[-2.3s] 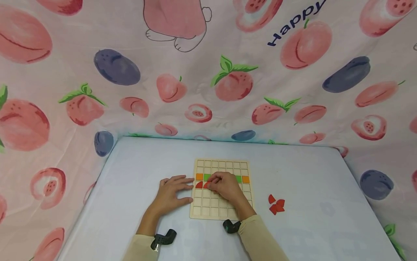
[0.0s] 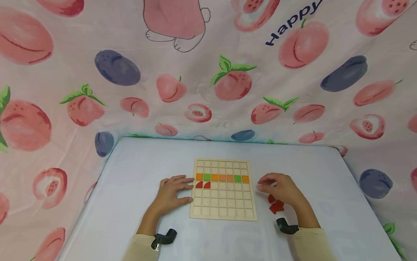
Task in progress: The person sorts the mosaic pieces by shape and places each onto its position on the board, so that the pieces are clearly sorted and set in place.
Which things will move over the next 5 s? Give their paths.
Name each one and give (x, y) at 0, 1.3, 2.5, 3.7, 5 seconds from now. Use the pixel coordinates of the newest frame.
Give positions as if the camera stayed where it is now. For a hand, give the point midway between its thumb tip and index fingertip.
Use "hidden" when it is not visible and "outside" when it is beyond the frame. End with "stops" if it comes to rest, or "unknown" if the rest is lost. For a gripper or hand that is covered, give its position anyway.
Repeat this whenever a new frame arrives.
red quarter-circle mosaic piece: (280, 204) (273, 195) (254, 184) (217, 183) (215, 185)
right hand: (259, 185) (272, 196) (253, 183) (220, 181) (218, 184)

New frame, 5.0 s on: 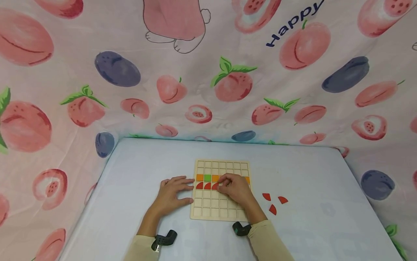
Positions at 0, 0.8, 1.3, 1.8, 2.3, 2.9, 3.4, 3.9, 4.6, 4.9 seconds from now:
red quarter-circle mosaic piece: (283, 199) (283, 199) (283, 199) (283, 199) (283, 199) (283, 199) (282, 200) (282, 198) (260, 187) (247, 185)
right hand: (219, 185) (218, 186) (219, 186) (239, 187) (270, 191) (282, 200) (281, 201) (281, 200) (259, 188) (246, 185)

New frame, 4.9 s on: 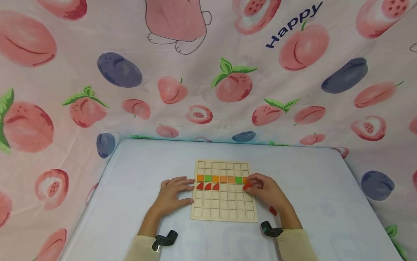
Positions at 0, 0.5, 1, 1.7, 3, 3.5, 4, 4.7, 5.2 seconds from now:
red quarter-circle mosaic piece: (247, 186) (231, 185) (224, 186) stops
right hand: (247, 185) (233, 183) (227, 184) (226, 185) (227, 187) (228, 186) (247, 184) (267, 193) (267, 196)

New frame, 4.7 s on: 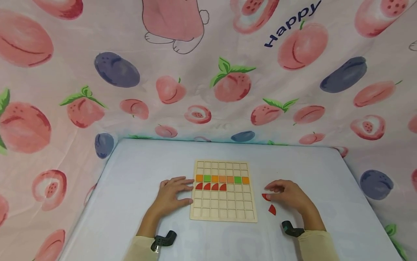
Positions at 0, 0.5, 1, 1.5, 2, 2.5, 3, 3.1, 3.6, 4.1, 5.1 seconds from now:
red quarter-circle mosaic piece: (266, 196) (266, 197) (265, 194) (266, 194) (267, 192) (262, 189) (255, 185) (253, 184) (245, 182) (233, 185) (231, 187)
right hand: (266, 192) (267, 196) (267, 196) (268, 195) (267, 192) (262, 188) (253, 184) (251, 183) (241, 182) (234, 181) (233, 186)

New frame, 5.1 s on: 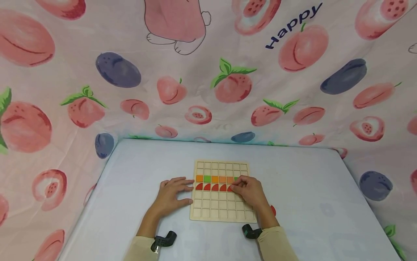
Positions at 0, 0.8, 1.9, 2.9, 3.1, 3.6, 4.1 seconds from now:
right hand: (233, 187) (234, 186) (234, 187) (264, 194) (269, 198) (272, 205) (273, 208)

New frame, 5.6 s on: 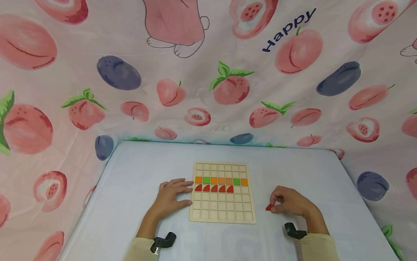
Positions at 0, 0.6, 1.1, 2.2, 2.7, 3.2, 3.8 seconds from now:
red quarter-circle mosaic piece: (269, 207) (267, 203) (260, 194) (238, 187) stops
right hand: (272, 207) (269, 203) (259, 193) (241, 186) stops

